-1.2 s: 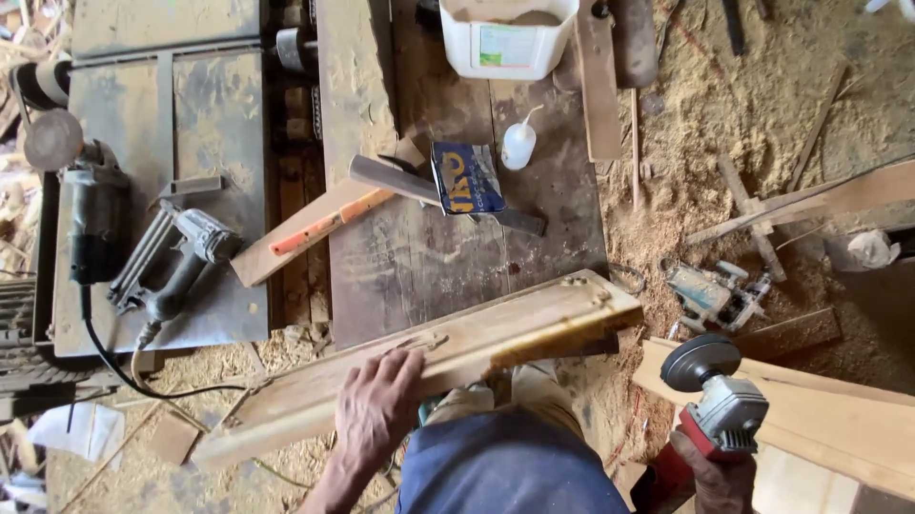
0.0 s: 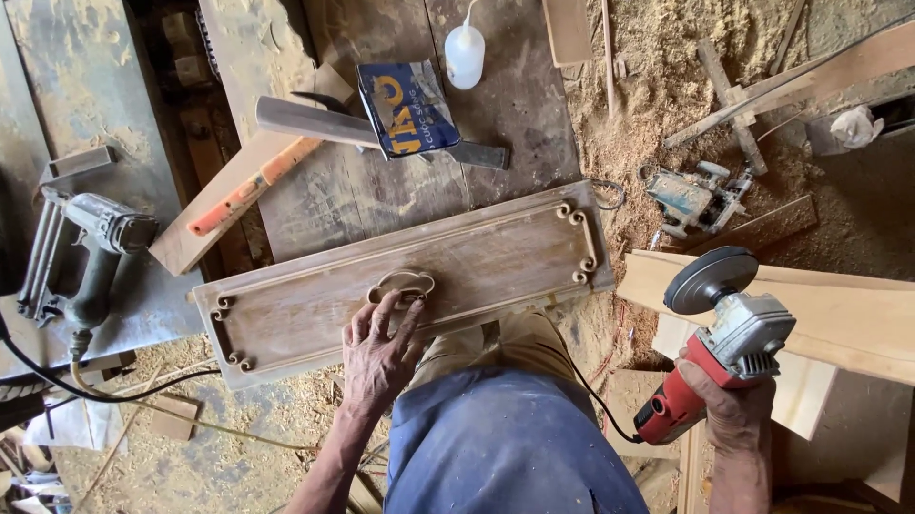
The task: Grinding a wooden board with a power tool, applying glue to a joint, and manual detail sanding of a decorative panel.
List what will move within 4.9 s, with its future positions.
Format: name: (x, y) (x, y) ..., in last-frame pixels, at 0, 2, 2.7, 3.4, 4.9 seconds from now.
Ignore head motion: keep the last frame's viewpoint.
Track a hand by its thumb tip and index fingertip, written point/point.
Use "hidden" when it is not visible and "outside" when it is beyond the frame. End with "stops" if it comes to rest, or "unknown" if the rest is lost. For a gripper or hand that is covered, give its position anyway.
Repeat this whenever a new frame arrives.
carved wooden panel with handle: (405, 284) (438, 280) (411, 287) (408, 280) hidden
red angle grinder: (719, 350) (104, 270) (86, 263) (86, 263) hidden
left hand: (426, 337)/(419, 306) (161, 319)/(100, 304) (217, 332)/(211, 331) (447, 259)/(456, 248) (708, 1)/(697, 9)
right hand: (683, 366)/(695, 348) (744, 295)/(733, 289) (560, 217)/(577, 183) (698, 331)/(696, 332) unknown

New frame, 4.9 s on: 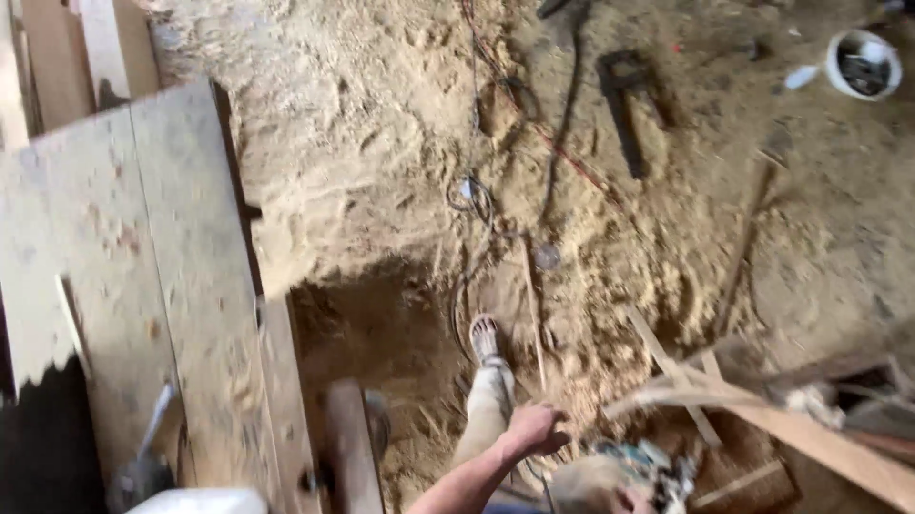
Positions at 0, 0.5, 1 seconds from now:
left hand: (566, 418)/(565, 406) (524, 266)/(527, 267) (503, 184)/(499, 182)

